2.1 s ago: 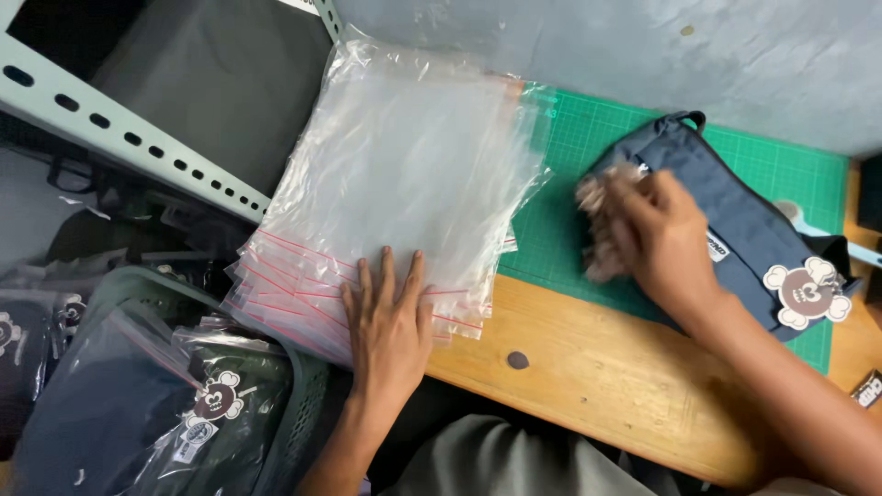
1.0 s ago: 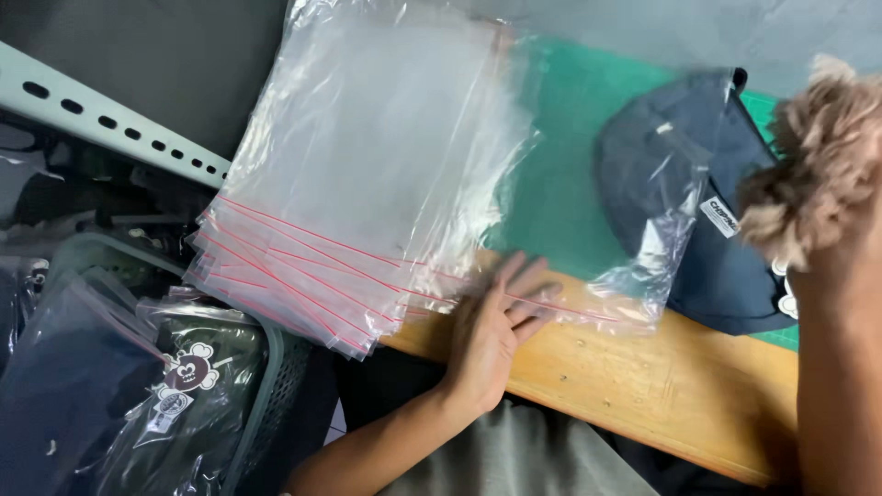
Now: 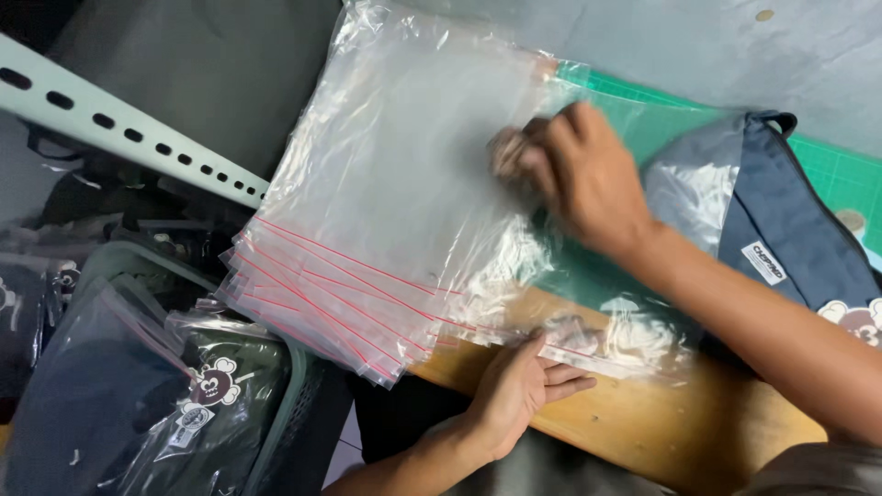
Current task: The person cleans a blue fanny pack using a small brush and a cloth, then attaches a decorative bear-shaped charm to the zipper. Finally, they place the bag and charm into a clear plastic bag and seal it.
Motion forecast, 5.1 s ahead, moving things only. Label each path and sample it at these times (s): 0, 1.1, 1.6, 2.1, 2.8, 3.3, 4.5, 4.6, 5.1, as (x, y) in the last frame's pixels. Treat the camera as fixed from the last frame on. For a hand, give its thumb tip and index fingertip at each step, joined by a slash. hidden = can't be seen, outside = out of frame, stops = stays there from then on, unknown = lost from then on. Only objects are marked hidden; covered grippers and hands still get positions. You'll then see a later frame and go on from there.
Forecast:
fluffy beige cloth: (513, 156) (606, 121) (605, 193) (554, 104) (533, 65) (417, 156) stops
clear zip bag with red seal: (599, 241) (571, 227) (554, 235) (566, 263) (572, 244) (543, 267) (632, 152) (620, 143) (612, 144)
blue fanny pack with bear charm: (765, 234) (765, 234) (765, 234) (765, 234) (765, 234) (765, 234) (752, 252) (755, 252) (783, 251)
left hand: (543, 333)/(577, 326) (491, 327)/(527, 300) (504, 345)/(543, 334) (510, 368)/(549, 365) (518, 370)/(525, 386) (511, 296)/(504, 335) (647, 204)/(652, 202) (640, 235)/(631, 203) (626, 243)/(631, 180)
right hand: (527, 154)/(536, 138) (607, 114)/(608, 100) (610, 189)/(609, 168) (557, 80)/(556, 74) (525, 20)/outside (538, 204)/(551, 223) (788, 234)/(821, 226) (796, 231)/(831, 221) (847, 242)/outside

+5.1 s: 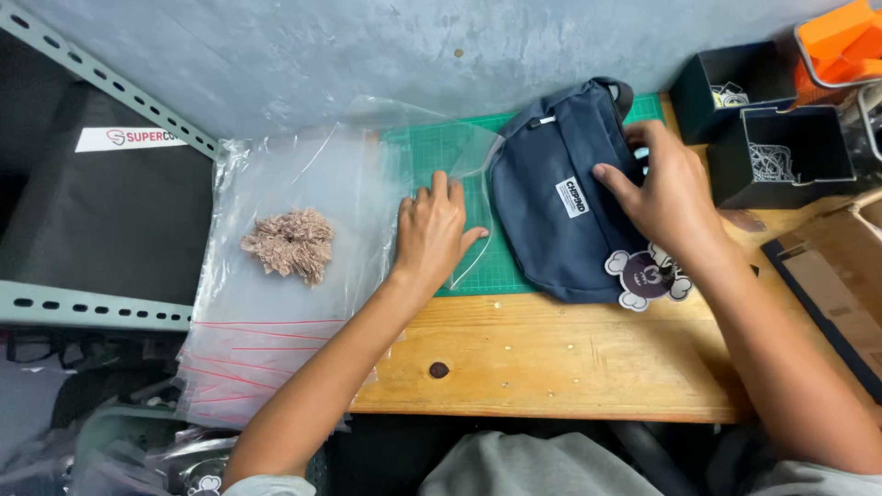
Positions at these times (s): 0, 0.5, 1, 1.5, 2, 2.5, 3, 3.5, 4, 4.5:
clear zip bag with red seal: (425, 176) (432, 175) (440, 172) (426, 169) (427, 166) (415, 155) (420, 158) (453, 180) stops
blue fanny pack with bear charm: (572, 196) (575, 202) (572, 201) (568, 205) (569, 218) (560, 243) (558, 284) (550, 260) (536, 252) (510, 240)
left hand: (480, 240)/(451, 194) (457, 230)/(460, 225) (451, 234)/(464, 173) (413, 207)/(427, 157) (439, 217)/(426, 156) (414, 197)/(383, 116) (434, 222)/(475, 168) (428, 287)/(439, 259) (446, 288)/(442, 295) (447, 289)/(444, 295)
right hand: (603, 170)/(625, 137) (531, 182)/(531, 154) (587, 166)/(619, 154) (581, 170)/(609, 147) (569, 175)/(591, 141) (553, 188)/(562, 178) (535, 225)/(536, 206) (541, 202)/(534, 186) (541, 218)/(540, 207) (531, 213)/(534, 204)

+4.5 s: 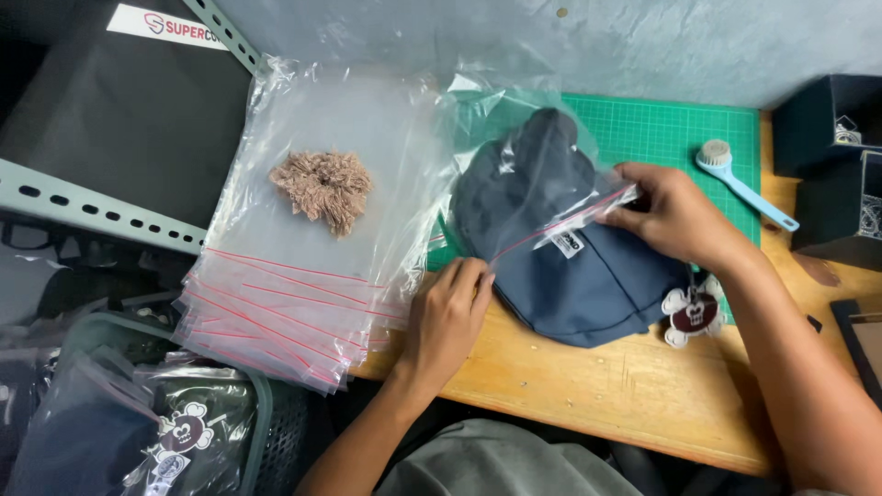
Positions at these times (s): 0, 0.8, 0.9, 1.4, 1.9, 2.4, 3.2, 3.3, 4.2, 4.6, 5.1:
clear zip bag with red seal: (524, 165) (530, 156) (528, 157) (520, 167) (516, 180) (530, 177) (532, 179) (534, 178) (537, 179) (519, 178) (509, 178)
blue fanny pack with bear charm: (562, 237) (558, 229) (551, 225) (523, 188) (515, 187) (520, 186) (511, 180) (513, 180) (525, 176) (509, 177) (500, 178)
left hand: (489, 277)/(485, 282) (490, 289)/(494, 260) (490, 288)/(497, 260) (508, 295)/(531, 271) (520, 314)/(545, 277) (555, 275)/(572, 273) (582, 265)/(607, 262) (582, 268)/(612, 260) (596, 270)/(616, 253) (579, 262)/(602, 249) (579, 257)/(591, 238)
right hand: (595, 214)/(601, 206) (631, 290)/(606, 151) (618, 281)/(597, 160) (596, 220)/(602, 163) (582, 216)/(602, 174) (645, 273)/(649, 185) (610, 249)/(636, 213) (615, 247)/(638, 217) (631, 228)/(642, 209) (601, 237)/(608, 255) (627, 234)/(627, 242)

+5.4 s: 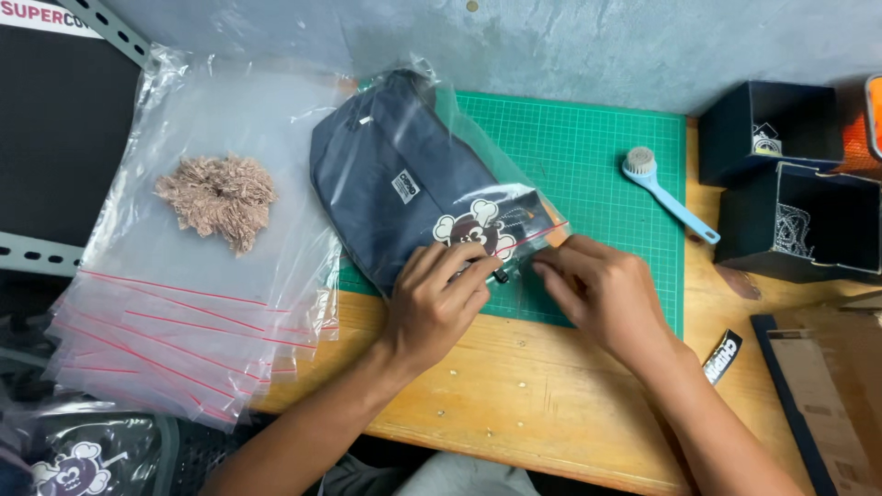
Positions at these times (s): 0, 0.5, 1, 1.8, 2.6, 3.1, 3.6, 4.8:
clear zip bag with red seal: (425, 186) (422, 187) (419, 188) (414, 204) (446, 200) (450, 204) (462, 214) (419, 171)
blue fanny pack with bear charm: (411, 185) (407, 185) (402, 187) (393, 207) (431, 204) (435, 203) (445, 208) (396, 172)
dark open-top box: (766, 128) (766, 128) (766, 128) (766, 128) (766, 128) (766, 128) (766, 128) (502, 260)
left hand: (470, 263)/(499, 263) (473, 263)/(496, 269) (486, 278)/(503, 286) (502, 309)/(514, 316) (501, 315)/(523, 314) (510, 324)/(543, 324) (517, 322)/(540, 316) (492, 303)/(445, 221)
right hand: (541, 267)/(535, 265) (515, 293)/(502, 291) (516, 287)/(495, 270) (537, 266)/(516, 250) (587, 229)/(581, 220) (583, 244)/(576, 227) (756, 187)/(744, 175) (546, 263)/(540, 259)

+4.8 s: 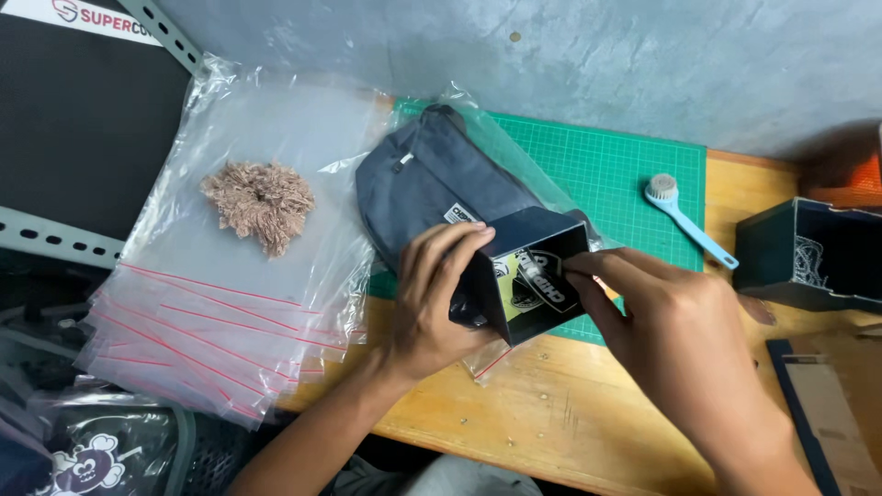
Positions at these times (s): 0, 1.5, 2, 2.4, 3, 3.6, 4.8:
clear zip bag with red seal: (462, 186) (462, 186) (462, 186) (462, 186) (501, 225) (495, 214) (475, 217)
blue fanny pack with bear charm: (444, 186) (444, 186) (444, 186) (444, 186) (480, 218) (475, 215) (455, 215)
dark open-top box: (524, 274) (523, 279) (518, 270) (506, 258) (763, 132) (784, 167) (784, 167)
square white sticker with round logo: hidden hidden (535, 290) hidden hidden (703, 199) (457, 233)
left hand: (525, 312)/(485, 232) (531, 319)/(492, 241) (527, 308)/(476, 231) (518, 294)/(461, 224) (544, 312)/(532, 274) (529, 320)/(515, 330) (538, 332)/(533, 341)
right hand: (578, 277)/(573, 272) (545, 290)/(523, 270) (549, 280)/(529, 298) (540, 303)/(521, 282) (730, 162)/(746, 166) (699, 202)/(737, 175) (576, 319)/(559, 283)

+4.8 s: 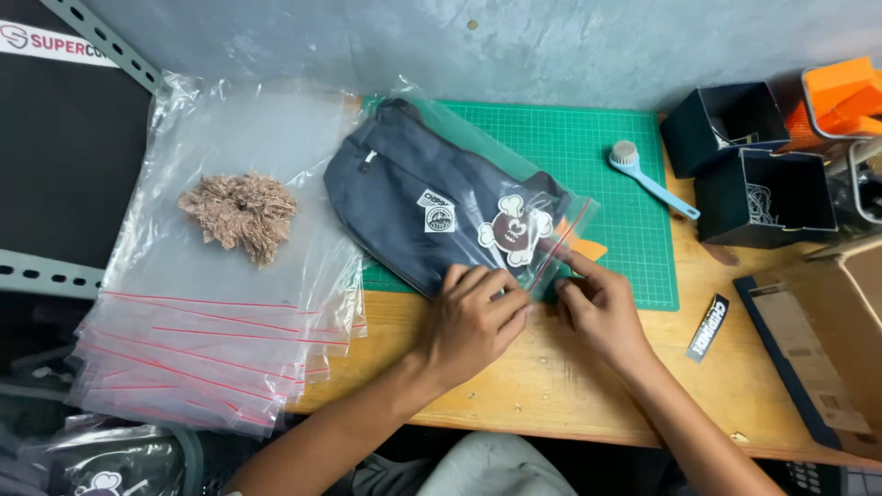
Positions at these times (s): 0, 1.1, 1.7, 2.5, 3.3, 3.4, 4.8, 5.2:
clear zip bag with red seal: (455, 201) (477, 198) stops
blue fanny pack with bear charm: (436, 201) (458, 193) (461, 188) (457, 186) (457, 186) (458, 187) stops
square white sticker with round logo: (440, 219) (462, 210) (468, 203) (468, 203) (468, 205) (470, 205) (471, 208) (473, 213)
right hand: (561, 286)/(541, 254) (607, 270)/(606, 270) (553, 303)/(558, 320) (551, 305)/(560, 316) (555, 299)/(566, 312) (555, 295)/(565, 312) (577, 251)/(577, 266) (574, 274)/(577, 288)

